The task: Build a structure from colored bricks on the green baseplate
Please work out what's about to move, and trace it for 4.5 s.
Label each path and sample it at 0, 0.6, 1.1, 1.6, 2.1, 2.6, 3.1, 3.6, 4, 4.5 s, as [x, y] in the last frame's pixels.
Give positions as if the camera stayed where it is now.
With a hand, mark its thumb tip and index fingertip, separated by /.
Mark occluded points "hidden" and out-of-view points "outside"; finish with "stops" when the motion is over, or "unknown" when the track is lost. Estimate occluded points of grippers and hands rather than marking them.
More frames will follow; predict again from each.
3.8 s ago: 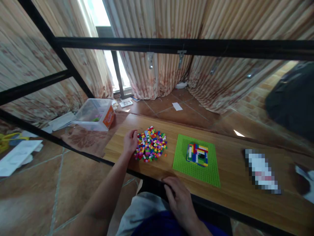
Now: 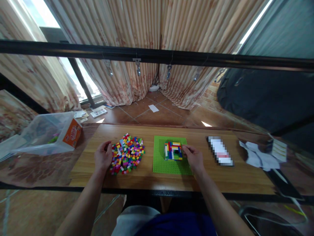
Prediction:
right hand: [183, 146]/[181, 147] [179, 145]/[179, 146] [188, 144]/[185, 147] [145, 171]/[142, 169] [139, 167]/[136, 166] [142, 167]/[139, 163] [144, 170]/[140, 171] [142, 166]/[140, 166] [141, 165]/[140, 166] [140, 164]/[141, 165]

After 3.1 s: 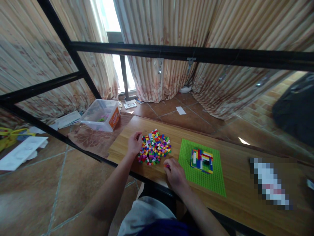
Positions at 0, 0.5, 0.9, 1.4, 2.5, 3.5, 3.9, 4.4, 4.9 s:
small orange brick: [166, 166] [167, 161] [168, 162] [168, 161] [163, 156] [162, 157] [169, 160] [218, 164] [212, 160]
right hand: [167, 167]/[163, 167] [167, 163]/[164, 161] [166, 162]/[164, 162] [167, 161]/[165, 161] [163, 158]/[161, 158] [163, 159]/[160, 158] [169, 162]/[166, 162] [220, 166]/[217, 164] [215, 163]/[211, 162]

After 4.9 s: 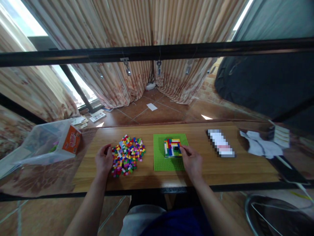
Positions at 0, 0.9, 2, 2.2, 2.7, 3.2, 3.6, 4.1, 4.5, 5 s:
right hand: [182, 148]/[180, 147] [179, 141]/[180, 142] [167, 155]/[164, 153] [148, 165]/[145, 164] [142, 162]/[139, 163] [167, 160]/[164, 159] [182, 149]/[181, 149] [180, 150]/[179, 148] [182, 149]/[181, 147] [180, 146]/[181, 144]

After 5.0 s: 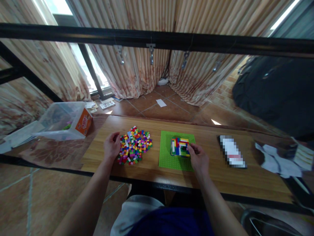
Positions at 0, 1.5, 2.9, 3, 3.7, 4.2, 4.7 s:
small white brick: hidden hidden hidden hidden hidden [151, 148] [156, 154]
right hand: [188, 146]/[189, 144] [194, 149]/[193, 147] [151, 146]/[150, 146] [151, 146]/[150, 147] [152, 148]/[150, 149] [151, 150]/[149, 150] [156, 153]/[152, 155]

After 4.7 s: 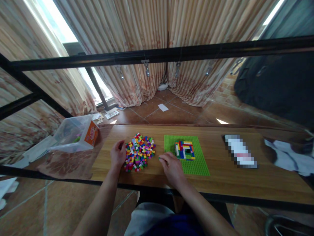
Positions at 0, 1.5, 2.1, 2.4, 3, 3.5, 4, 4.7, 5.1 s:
small white brick: [161, 159] [196, 150] [192, 147] [190, 146] hidden hidden hidden hidden hidden
right hand: [161, 158]/[157, 160] [197, 152]/[194, 149] [193, 146]/[191, 146] [191, 147]/[190, 146] [198, 151]/[195, 149] [175, 159]/[172, 156] [158, 161]/[155, 159] [143, 171]/[143, 167] [150, 166]/[148, 164]

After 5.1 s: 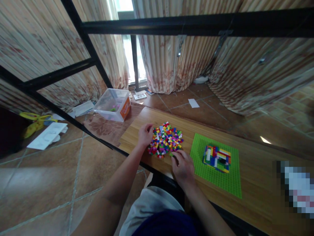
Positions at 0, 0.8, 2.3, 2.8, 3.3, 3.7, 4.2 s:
right hand: [173, 157]/[171, 154] [168, 158]/[169, 154] [178, 156]/[173, 155] [174, 153]/[170, 152] [170, 151]/[167, 147] [162, 148]/[161, 144] [160, 148]/[160, 145]

